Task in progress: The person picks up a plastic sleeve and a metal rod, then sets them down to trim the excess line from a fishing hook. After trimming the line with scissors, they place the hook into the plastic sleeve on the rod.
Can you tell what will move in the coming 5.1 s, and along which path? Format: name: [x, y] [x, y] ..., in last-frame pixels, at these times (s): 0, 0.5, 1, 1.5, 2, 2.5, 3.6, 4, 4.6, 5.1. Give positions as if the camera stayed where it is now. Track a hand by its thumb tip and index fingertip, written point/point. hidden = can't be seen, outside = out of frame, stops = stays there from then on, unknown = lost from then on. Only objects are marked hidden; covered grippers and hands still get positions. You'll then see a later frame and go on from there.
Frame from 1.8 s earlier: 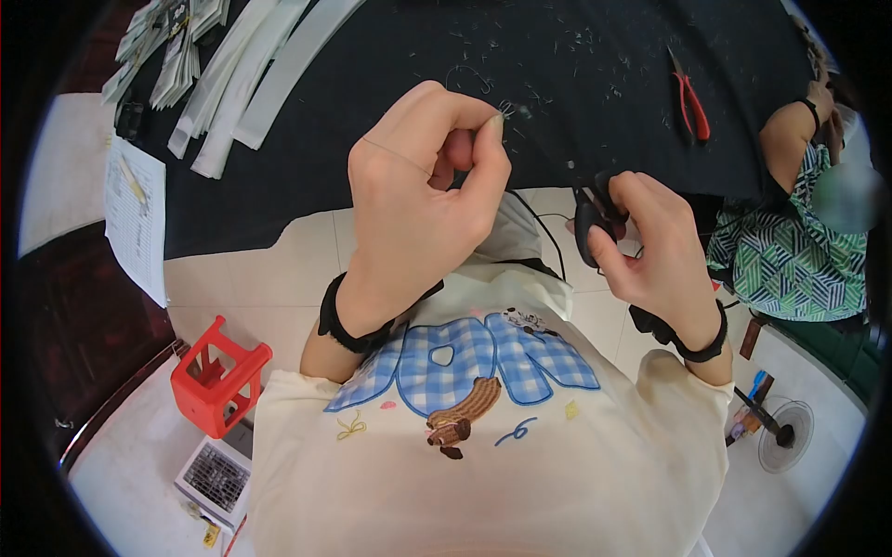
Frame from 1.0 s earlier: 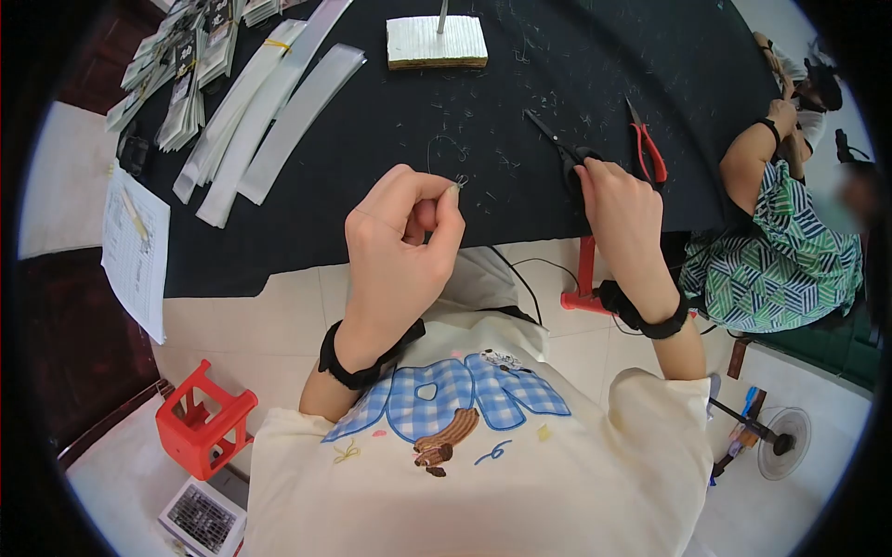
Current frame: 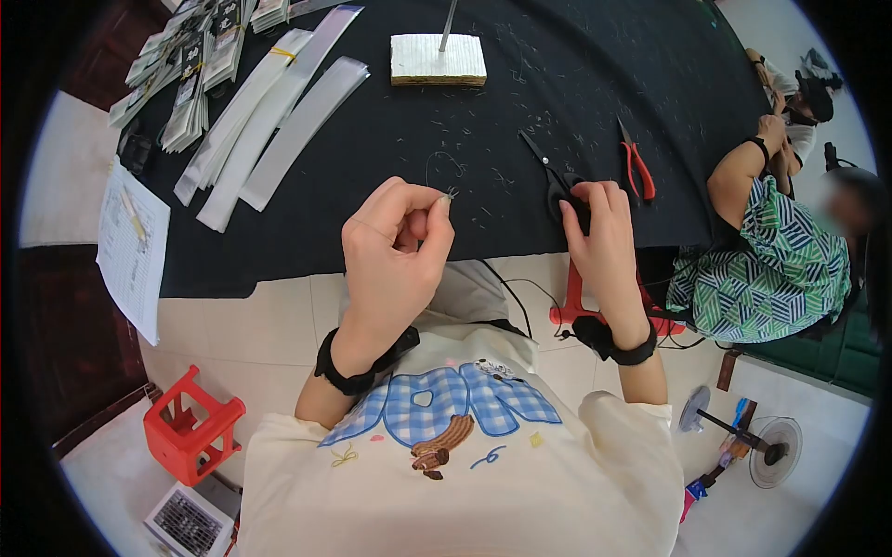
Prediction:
black scissors: [546, 163] [583, 180] [558, 176] [552, 207] [526, 219] [521, 222] [517, 226] [515, 227] [528, 223] [516, 228]
fishing hooks with green line: [450, 194] [447, 178] [453, 158] [461, 163] [471, 175] [469, 183] [463, 186] [463, 184] [458, 183] [464, 187]
left hand: [441, 207]/[441, 213] [436, 189]/[436, 194] [443, 164]/[445, 167] [452, 168]/[453, 173] [460, 189]/[459, 191] [455, 195]/[456, 195] [451, 200]/[452, 199] stops
right hand: [567, 206]/[581, 195] [579, 201]/[581, 195] [617, 206]/[537, 239] [541, 268]/[533, 257] [537, 274]/[567, 238] [538, 275]/[561, 243] [534, 280]/[557, 260] [534, 282]/[556, 265] [537, 275]/[556, 247] [531, 287]/[552, 257]

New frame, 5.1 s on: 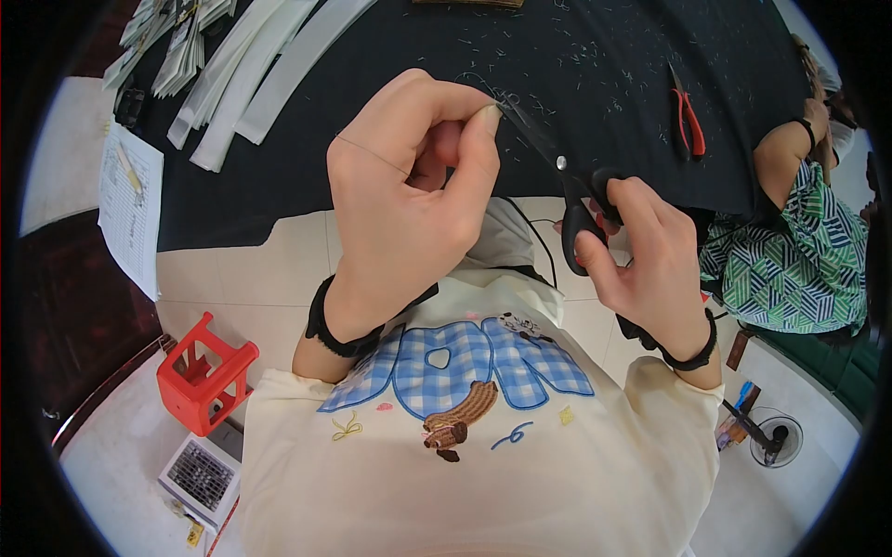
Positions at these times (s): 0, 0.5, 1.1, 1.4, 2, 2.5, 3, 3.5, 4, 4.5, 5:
black scissors: [562, 163] [556, 164] [589, 160] [559, 162] [550, 162] [551, 164] [567, 169] [565, 171] [565, 171] [578, 178] [564, 172]
left hand: [478, 116]/[478, 116] [474, 122]/[479, 122] [481, 115]/[480, 112] [479, 113]/[480, 114] [480, 114]/[480, 114] [483, 115]/[484, 114] [479, 123]/[479, 123] [479, 126]/[487, 123] [477, 135]/[484, 133] [478, 126]/[481, 123] [489, 133]/[491, 138]
right hand: [575, 236]/[604, 203] [575, 240]/[600, 216] [584, 230]/[610, 199] [569, 226]/[595, 198] [565, 230]/[592, 205] [562, 229]/[591, 205] [580, 235]/[606, 207] [581, 241]/[608, 210] [588, 239]/[614, 214] [590, 246]/[617, 216] [580, 242]/[606, 211]

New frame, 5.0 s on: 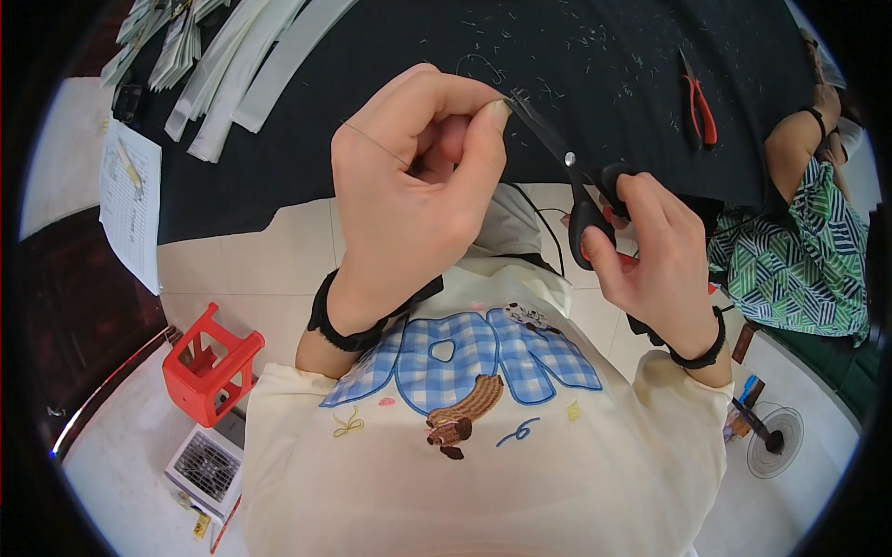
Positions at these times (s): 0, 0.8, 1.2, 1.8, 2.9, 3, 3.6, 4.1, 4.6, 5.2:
black scissors: [570, 159] [567, 165] [586, 158] [559, 157] [550, 159] [554, 161] [629, 72] [627, 63] stops
fishing hooks with green line: [514, 96] [513, 100] [510, 94] [501, 94] [502, 101] [502, 100] [510, 89] [541, 125] [529, 131] [520, 95]
left hand: [491, 118]/[492, 123] [480, 124]/[486, 124] [489, 108]/[490, 110] [488, 107]/[488, 108] [484, 117]/[487, 120] [484, 117]/[484, 123] [484, 95]/[492, 98] [515, 136]/[519, 137] [510, 140]/[512, 145] [483, 123]/[493, 109]
right hand: [586, 231]/[614, 200] [586, 240]/[612, 216] [586, 233]/[614, 202] [574, 231]/[603, 199] [571, 233]/[599, 214] [572, 233]/[601, 214] [645, 118]/[666, 114] [558, 130]/[558, 99] [551, 127]/[544, 112] [572, 113]/[539, 103]

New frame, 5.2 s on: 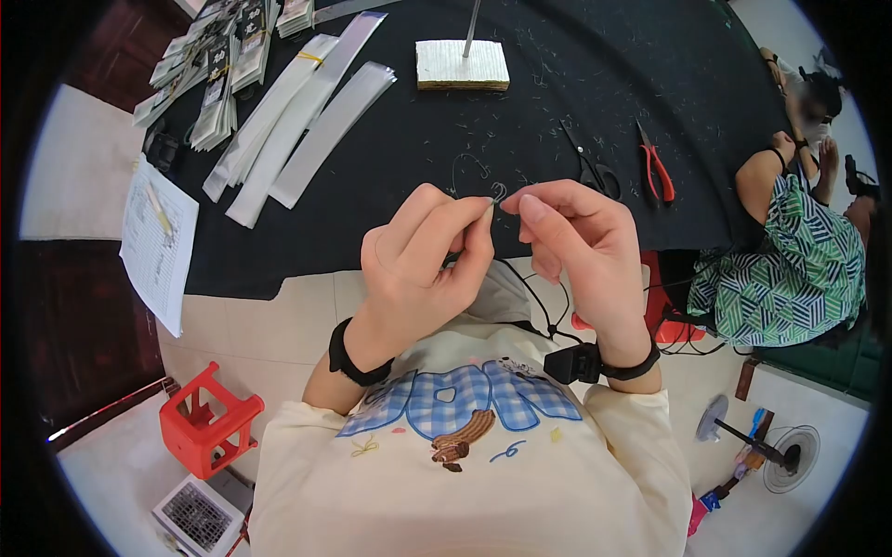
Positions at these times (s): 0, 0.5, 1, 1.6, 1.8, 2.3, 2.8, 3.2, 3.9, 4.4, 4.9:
fishing hooks with green line: [498, 194] [492, 203] [488, 190] [485, 172] [482, 169] [487, 167] [504, 148] outside outside outside outside
left hand: [474, 213]/[480, 205] [472, 224]/[477, 213] [473, 217]/[478, 205] [473, 199]/[479, 190] [474, 196]/[474, 188] [473, 189]/[476, 183] [489, 171]/[493, 165] outside [321, 28]/[383, 43] [420, 6]/[430, 4] [441, 15]/[451, 18]
right hand: [531, 203]/[511, 197] [510, 206]/[496, 199] [503, 195]/[493, 190] [495, 178]/[490, 175] [493, 178]/[489, 174] [498, 167]/[491, 161] [516, 151]/[507, 146] outside outside outside outside

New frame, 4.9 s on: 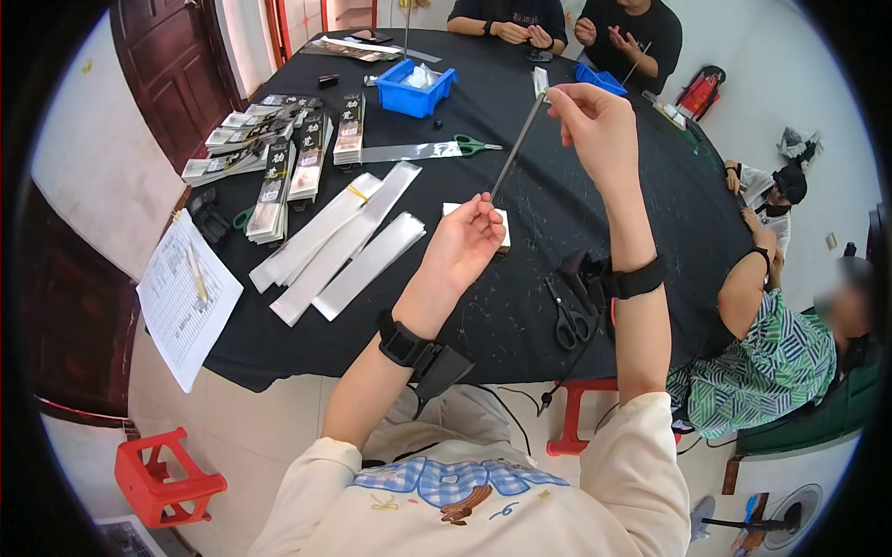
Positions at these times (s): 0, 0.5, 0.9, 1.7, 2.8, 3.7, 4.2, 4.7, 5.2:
clear plastic sleeve: [368, 265] [368, 265] [368, 265] [368, 265] [368, 265] [364, 288] [341, 211] [602, 249] [557, 295]
right hand: [553, 91]/[550, 95] [556, 93]/[553, 97] [552, 98]/[551, 101] [546, 106]/[546, 102] [394, 245]/[396, 235] [367, 301]/[369, 302] [361, 258]/[354, 248] [619, 236]/[635, 217] [586, 303]/[592, 295]

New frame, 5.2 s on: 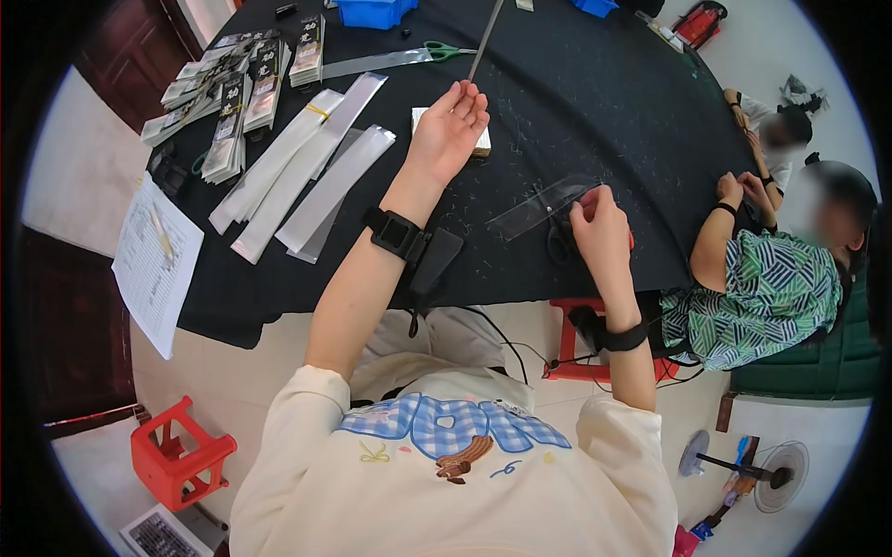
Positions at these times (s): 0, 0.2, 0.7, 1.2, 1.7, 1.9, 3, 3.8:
clear plastic sleeve: [544, 203] [527, 206] [533, 187] [615, 106] [590, 43] [602, 37] [620, 31] outside
right hand: [576, 212]/[583, 204] [566, 224]/[549, 181] [526, 231]/[512, 213] [622, 67]/[611, 72] outside outside/[571, 5] [595, 33]/[570, 30] outside

